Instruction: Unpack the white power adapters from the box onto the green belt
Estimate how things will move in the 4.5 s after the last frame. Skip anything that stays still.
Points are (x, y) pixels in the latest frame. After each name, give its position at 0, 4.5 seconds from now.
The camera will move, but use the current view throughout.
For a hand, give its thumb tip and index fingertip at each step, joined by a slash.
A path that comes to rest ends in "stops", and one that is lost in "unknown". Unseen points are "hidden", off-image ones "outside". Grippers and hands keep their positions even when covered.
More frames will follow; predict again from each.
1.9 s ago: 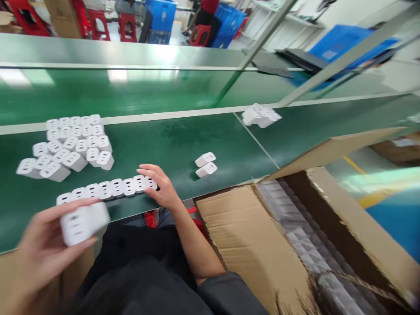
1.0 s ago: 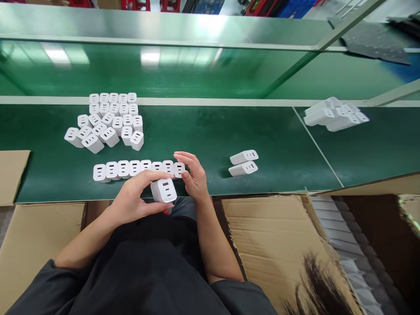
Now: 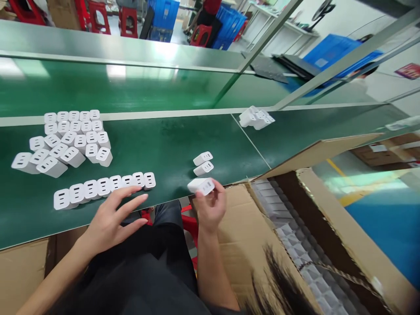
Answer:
left hand: (139, 215)/(146, 195) (36, 184)/(33, 179)
right hand: (196, 191)/(205, 179) (196, 103)/(203, 97)

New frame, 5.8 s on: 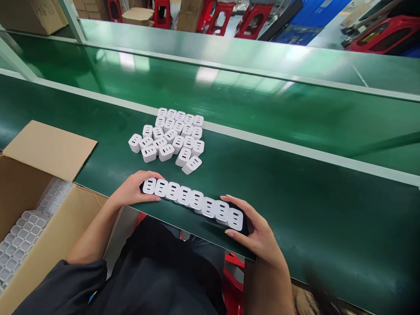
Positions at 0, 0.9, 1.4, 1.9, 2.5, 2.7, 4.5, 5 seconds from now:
bunch of four white adapters: (167, 190) (177, 191) (162, 192) (122, 233) (47, 276) (18, 284) (56, 190) (55, 200)
bunch of four white adapters: (215, 210) (219, 209) (210, 203) stops
left hand: (160, 198)/(161, 181) (181, 204)/(186, 183) (168, 196)/(164, 176) (95, 219)/(127, 217) (15, 267)/(54, 245) outside/(8, 260) (3, 303)/(29, 285) (6, 300)/(29, 282)
right hand: (224, 227)/(225, 198) (221, 223)/(223, 201) (225, 225)/(229, 197) (231, 230)/(239, 202) (28, 305)/outside (17, 291)/outside (43, 196)/(52, 192) (40, 211)/(52, 200)

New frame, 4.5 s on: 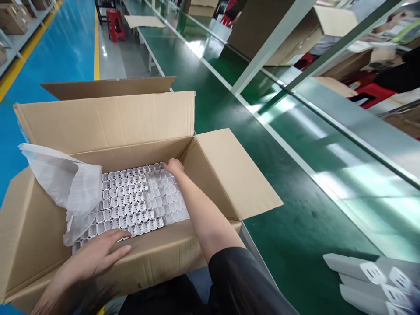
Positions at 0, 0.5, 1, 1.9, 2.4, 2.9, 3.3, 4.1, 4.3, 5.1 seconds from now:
bunch of four white adapters: (168, 166) (156, 169) (164, 176) (158, 169) hidden hidden hidden hidden hidden hidden
bunch of four white adapters: outside outside outside outside outside outside outside outside (276, 298) (155, 180)
left hand: (128, 245)/(130, 236) (129, 244)/(131, 234) (129, 243)/(131, 234) (128, 242)/(131, 232) (121, 238)/(124, 228) unknown
right hand: (163, 164)/(166, 166) (147, 169)/(156, 168) (168, 185)/(157, 175) (158, 177)/(156, 176) (164, 211)/(153, 202) unknown

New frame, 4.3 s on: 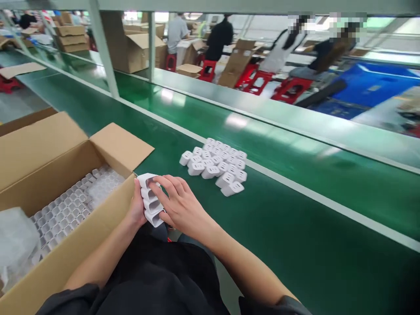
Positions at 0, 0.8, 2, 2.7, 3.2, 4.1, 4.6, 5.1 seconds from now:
bunch of four white adapters: (152, 199) (96, 191) hidden hidden hidden hidden hidden hidden
white power adapter: (233, 188) hidden (233, 187) (231, 188) (229, 197) (238, 209) (238, 210) (238, 214)
white power adapter: (225, 180) (225, 180) (225, 180) (230, 178) (219, 194) (229, 198) (229, 199) (228, 205)
white power adapter: (211, 171) (211, 171) (211, 171) (211, 171) (211, 171) (221, 199) stops
white power adapter: (196, 168) (196, 168) (196, 168) (196, 168) (196, 168) (196, 168) (201, 171) (209, 191)
left hand: (138, 177)/(155, 182) (75, 220)/(85, 220) (148, 189)/(149, 177) (229, 182)/(238, 175) (217, 194)/(228, 195) (216, 189)/(224, 194) (202, 177)/(210, 173) (213, 198)/(221, 186)
right hand: (162, 205)/(150, 186) (94, 187)/(92, 192) (235, 190)/(235, 179) (238, 192)/(243, 180) (239, 201)/(236, 186) (233, 201)/(230, 191) (229, 205)/(226, 193) (229, 209)/(227, 196)

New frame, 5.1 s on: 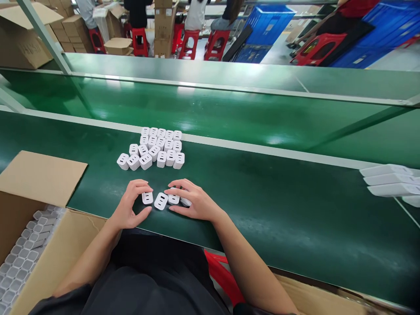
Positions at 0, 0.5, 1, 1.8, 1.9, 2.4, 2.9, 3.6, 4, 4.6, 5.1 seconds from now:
white power adapter: (161, 201) (163, 196) stops
white power adapter: (147, 198) (154, 197) (154, 193) stops
white power adapter: (146, 162) (146, 162) (146, 161) (144, 192) stops
pair of white adapters: (128, 162) (128, 162) (128, 162) (128, 160) (129, 161) (126, 181) (130, 187) (135, 192) (129, 191) stops
white power adapter: (170, 158) (170, 158) (170, 158) (170, 158) (170, 158) (170, 158) (170, 158) (170, 158) (170, 158) (179, 167) (200, 184)
white power adapter: (178, 160) (178, 160) (178, 160) (178, 160) (178, 160) (178, 160) (178, 160) (178, 160) (178, 160) (189, 168) (207, 187)
left hand: (151, 205)/(153, 190) (167, 204)/(170, 182) (148, 169)/(149, 157) (135, 167)/(132, 157) (136, 166)/(132, 156) (119, 186)/(130, 176) (135, 196)/(140, 178) (149, 202)/(150, 182) (116, 195)/(124, 174) (119, 185)/(124, 171) (120, 182)/(123, 169)
right hand: (170, 206)/(165, 194) (169, 208)/(166, 189) (172, 201)/(167, 182) (172, 200)/(167, 184) (172, 200)/(167, 184) (172, 202)/(167, 185) (171, 208)/(165, 186) (179, 213)/(169, 185) (183, 176)/(182, 157) (182, 170)/(177, 161) (194, 183)/(204, 183)

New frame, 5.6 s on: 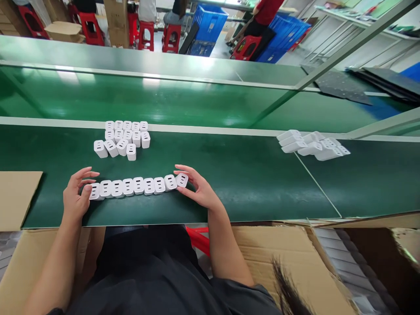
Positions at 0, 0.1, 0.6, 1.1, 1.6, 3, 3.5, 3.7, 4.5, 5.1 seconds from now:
white power adapter: (128, 186) (128, 186) (128, 186) (128, 186) (128, 186) (128, 186) (128, 186) (128, 186) (159, 189) (172, 169)
pair of white adapters: (100, 189) (100, 189) (102, 188) (103, 186) (103, 187) (99, 191) (102, 192) (109, 191) (136, 194) (135, 194)
white power adapter: (170, 182) (170, 183) (171, 183) (171, 185) (193, 169) stops
left hand: (89, 182)/(90, 169) (90, 182)/(90, 169) (92, 183)/(93, 168) (94, 185)/(99, 169) (92, 187)/(100, 171) (91, 189)/(103, 174) (109, 202)/(107, 173) (115, 198)/(115, 176) (138, 208)/(134, 178) (136, 205)/(133, 178)
right hand: (178, 188)/(176, 169) (179, 190)/(176, 169) (177, 193)/(172, 172) (174, 192)/(170, 173) (190, 175)/(197, 158) (121, 196)/(117, 179) (122, 196)/(117, 181) (127, 196)/(123, 181) (159, 200)/(151, 180) (173, 175)/(173, 161)

